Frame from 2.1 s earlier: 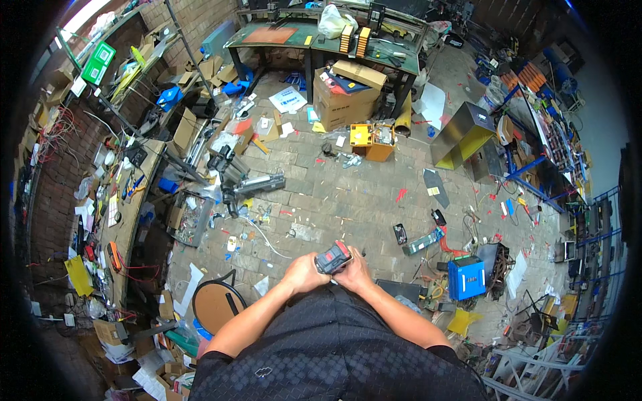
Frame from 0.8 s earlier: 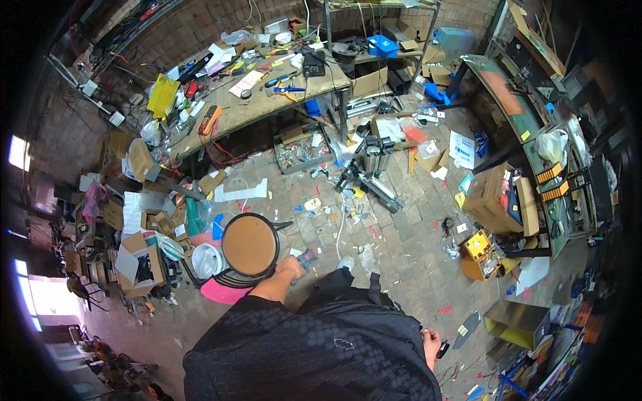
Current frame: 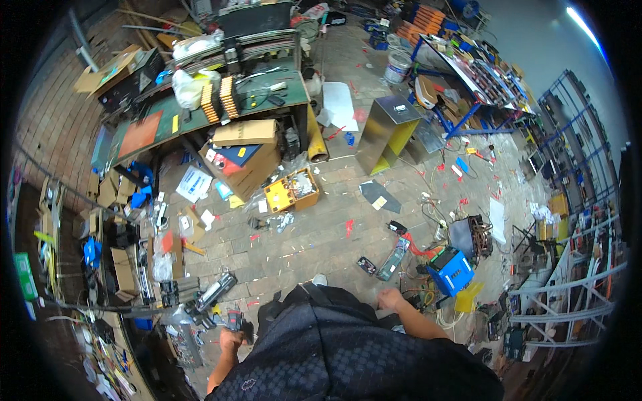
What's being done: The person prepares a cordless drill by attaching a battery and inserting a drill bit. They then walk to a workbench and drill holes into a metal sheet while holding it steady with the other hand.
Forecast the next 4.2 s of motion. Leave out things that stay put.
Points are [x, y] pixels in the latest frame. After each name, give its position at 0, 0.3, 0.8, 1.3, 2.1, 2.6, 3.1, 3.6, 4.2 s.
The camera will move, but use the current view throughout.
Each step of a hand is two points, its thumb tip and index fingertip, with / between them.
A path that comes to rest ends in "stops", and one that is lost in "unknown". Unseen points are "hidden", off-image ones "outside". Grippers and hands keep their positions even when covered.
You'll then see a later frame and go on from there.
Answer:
black and red cordless drill: [234, 322] [248, 265] [285, 165] [306, 108] [381, 105] [388, 110] [395, 86] [405, 88] [410, 96]
conical step drill bit: hidden hidden hidden hidden hidden [289, 86] [370, 62] [385, 64] [392, 63]
left hand: [241, 336]/[236, 336] [253, 280]/[241, 278] [291, 175]/[280, 180] [309, 118]/[297, 116] [304, 84]/[293, 86] [293, 84]/[287, 86] [365, 57]/[369, 63] [383, 59]/[384, 64] [395, 61]/[399, 66]
right hand: [375, 296]/[376, 300] [389, 277]/[388, 279] [387, 287]/[387, 290] [414, 215]/[413, 217] [373, 109]/[375, 110] [381, 113]/[380, 113] [382, 89]/[381, 88] [392, 90]/[394, 92] [398, 99]/[400, 93]

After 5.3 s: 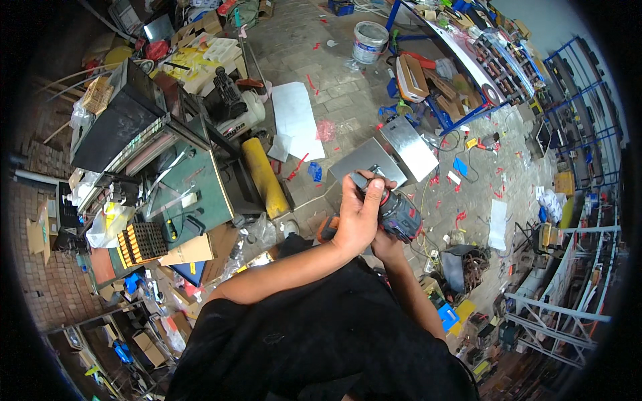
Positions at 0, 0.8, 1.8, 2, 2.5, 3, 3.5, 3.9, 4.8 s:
black and red cordless drill: [395, 213] [393, 213] [400, 221] [401, 223] [397, 220] [393, 222] [399, 234] [406, 235] [398, 224]
conical step drill bit: [357, 179] [356, 176] [364, 185] [368, 188] [375, 186] [372, 178] [370, 192] [373, 196] [380, 203]
left hand: [377, 182]/[375, 180] [379, 175]/[375, 177] [393, 174]/[390, 182] [398, 178]/[394, 186] [395, 184]/[398, 192] [394, 201]/[397, 202] [389, 217]/[397, 169] [393, 223]/[399, 216] [363, 184]/[361, 162]
right hand: [364, 222]/[369, 198] [364, 222]/[368, 197] [369, 232]/[371, 223] [370, 237]/[371, 233] [374, 229]/[373, 231] [373, 215]/[385, 203] [385, 233]/[391, 223] [401, 240]/[406, 228] [385, 231]/[386, 235]

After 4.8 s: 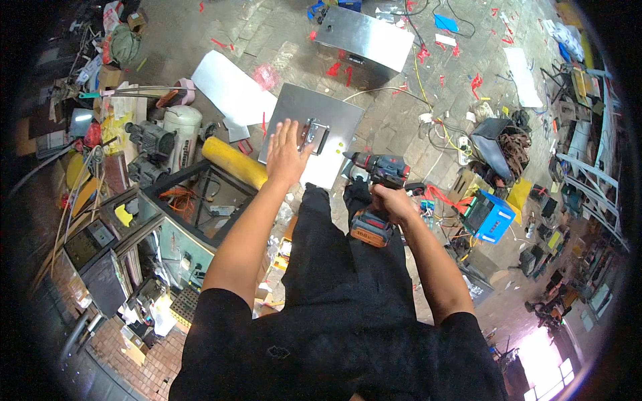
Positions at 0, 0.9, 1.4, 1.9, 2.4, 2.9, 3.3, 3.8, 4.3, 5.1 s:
black and red cordless drill: [385, 170] [387, 170] [389, 175] [388, 182] [378, 185] [369, 172] [388, 152] [376, 144] [388, 164] [386, 172]
conical step drill bit: [348, 155] [352, 153] [356, 154] [355, 161] [355, 158] [349, 150] [358, 150] [350, 148] [362, 151] [360, 151]
right hand: [371, 189]/[375, 193] [372, 185]/[375, 188] [371, 188]/[373, 190] [375, 194]/[374, 195] [369, 197]/[376, 187] [378, 179]/[385, 167] [386, 168]/[394, 158] [373, 157]/[380, 148] [391, 175]/[395, 158] [375, 184]/[380, 174]

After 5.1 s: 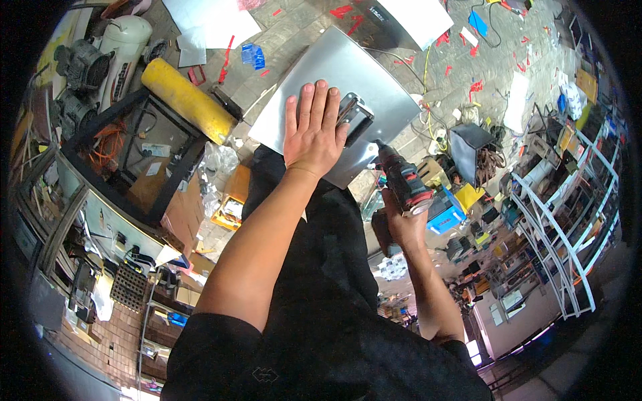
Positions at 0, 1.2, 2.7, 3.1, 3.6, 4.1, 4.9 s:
black and red cordless drill: [404, 182] [376, 189] [390, 175] [373, 191] [398, 182] [390, 174] [375, 203]
conical step drill bit: [378, 143] [374, 146] hidden [375, 146] [373, 144] [372, 149] [368, 158]
right hand: [387, 192]/[395, 181] [389, 200]/[401, 192] [410, 179]/[414, 174] [396, 200]/[402, 193] [384, 201]/[391, 183] [401, 190]/[406, 177] [376, 222]/[392, 202]

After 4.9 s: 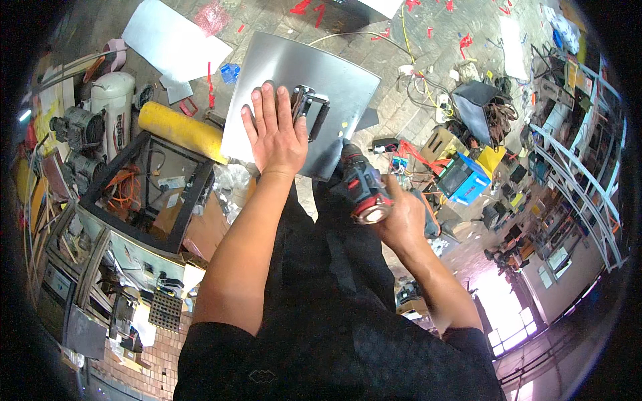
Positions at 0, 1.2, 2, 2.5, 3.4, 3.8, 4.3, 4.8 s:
black and red cordless drill: [364, 187] [373, 165] [388, 155] [396, 168] [373, 177] [379, 160] [379, 161] [375, 165]
conical step drill bit: [345, 142] [344, 133] [345, 135] [355, 143] [324, 158] [334, 139] stops
right hand: [370, 207]/[382, 182] [375, 187]/[388, 162] [378, 177]/[380, 159] [379, 193]/[380, 184] [351, 191]/[355, 192] [357, 175]/[360, 181] [355, 175]/[361, 182] [353, 180]/[358, 188]

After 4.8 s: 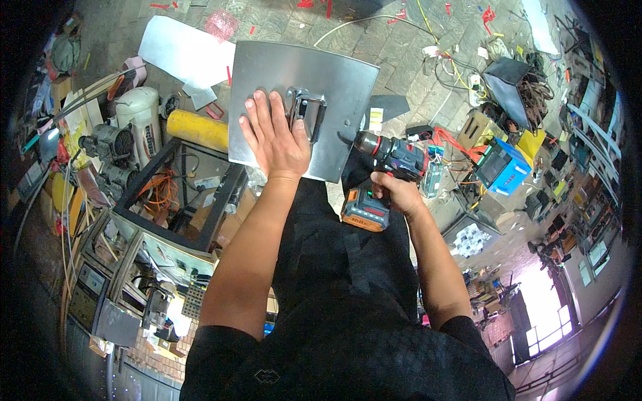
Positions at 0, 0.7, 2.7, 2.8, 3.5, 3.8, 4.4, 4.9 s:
black and red cordless drill: [395, 157] [395, 156] [382, 172] [382, 171] [394, 147] [401, 140] [399, 148] [401, 148]
conical step drill bit: [346, 136] [341, 133] [346, 131] [353, 126] [352, 108] [358, 100] [351, 115] [359, 107]
left hand: [299, 120]/[273, 93] [294, 121]/[268, 95] [298, 118]/[272, 91] [298, 118]/[273, 91] [295, 110]/[272, 82] [298, 107]/[275, 80] unknown
right hand: [372, 175]/[378, 184] [371, 175]/[375, 177] [390, 164]/[388, 152] [392, 162]/[390, 151] [408, 136]/[405, 127] [414, 130]/[411, 123] [408, 138]/[403, 129] [404, 148]/[409, 135]

